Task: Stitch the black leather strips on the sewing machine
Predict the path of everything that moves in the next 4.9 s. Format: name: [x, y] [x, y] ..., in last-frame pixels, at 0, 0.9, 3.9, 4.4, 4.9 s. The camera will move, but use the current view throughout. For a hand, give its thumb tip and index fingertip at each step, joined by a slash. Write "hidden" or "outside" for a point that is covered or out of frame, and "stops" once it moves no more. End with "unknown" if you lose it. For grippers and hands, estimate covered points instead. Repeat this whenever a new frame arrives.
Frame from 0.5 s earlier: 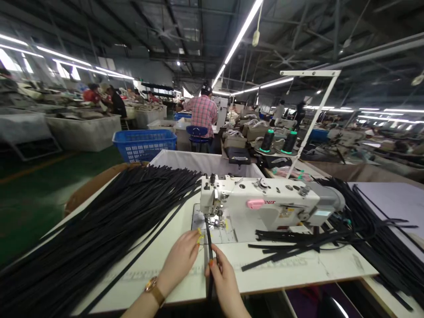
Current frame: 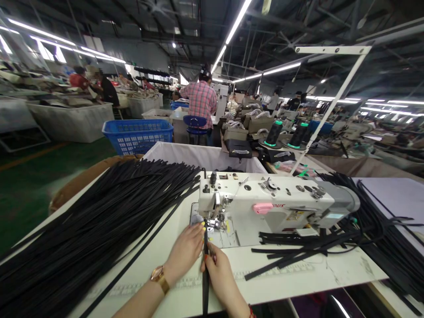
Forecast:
black leather strip: [206, 263] [207, 269] [211, 247] stops
left hand: [201, 240]/[208, 231] [200, 243]/[207, 234] [196, 194]/[194, 193] [199, 192]/[195, 194] [187, 183]/[184, 186]

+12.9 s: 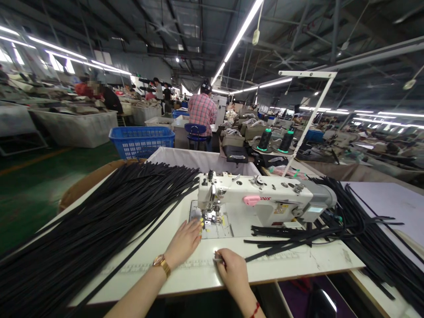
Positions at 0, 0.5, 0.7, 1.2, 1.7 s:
left hand: [200, 236]/[205, 226] [199, 235]/[205, 225] [199, 233]/[205, 223] [206, 207]/[211, 205] [202, 211]/[203, 208]

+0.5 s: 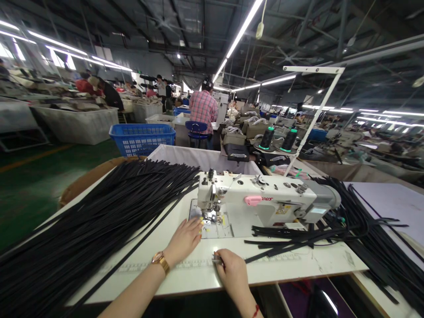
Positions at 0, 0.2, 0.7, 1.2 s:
left hand: [199, 234]/[205, 224] [199, 232]/[204, 222] [206, 206]/[211, 204] [202, 209]/[203, 207]

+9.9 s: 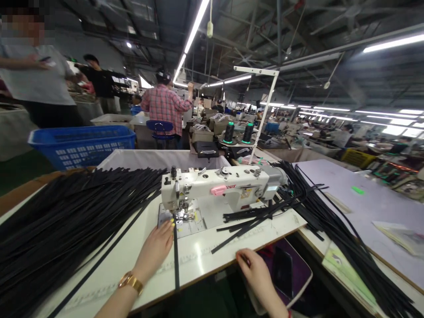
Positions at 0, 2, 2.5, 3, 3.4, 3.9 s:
black leather strip: hidden hidden hidden [171, 263] [177, 254] [176, 253]
small thread snips: [244, 259] hidden hidden hidden [189, 263] [185, 250]
left hand: [172, 235]/[176, 226] [171, 233]/[176, 223] [170, 233]/[177, 223] [162, 230]/[168, 222] [170, 234]/[176, 227] [171, 233]/[176, 222]

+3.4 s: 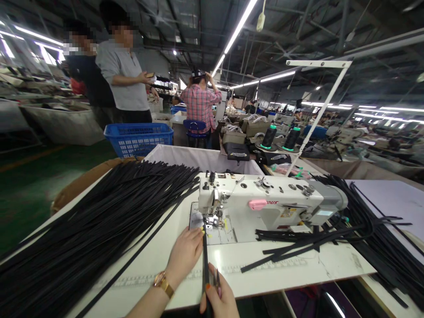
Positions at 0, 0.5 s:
small thread snips: [218, 281] [215, 265]
right hand: [208, 279]/[207, 265] [207, 266]/[203, 264]

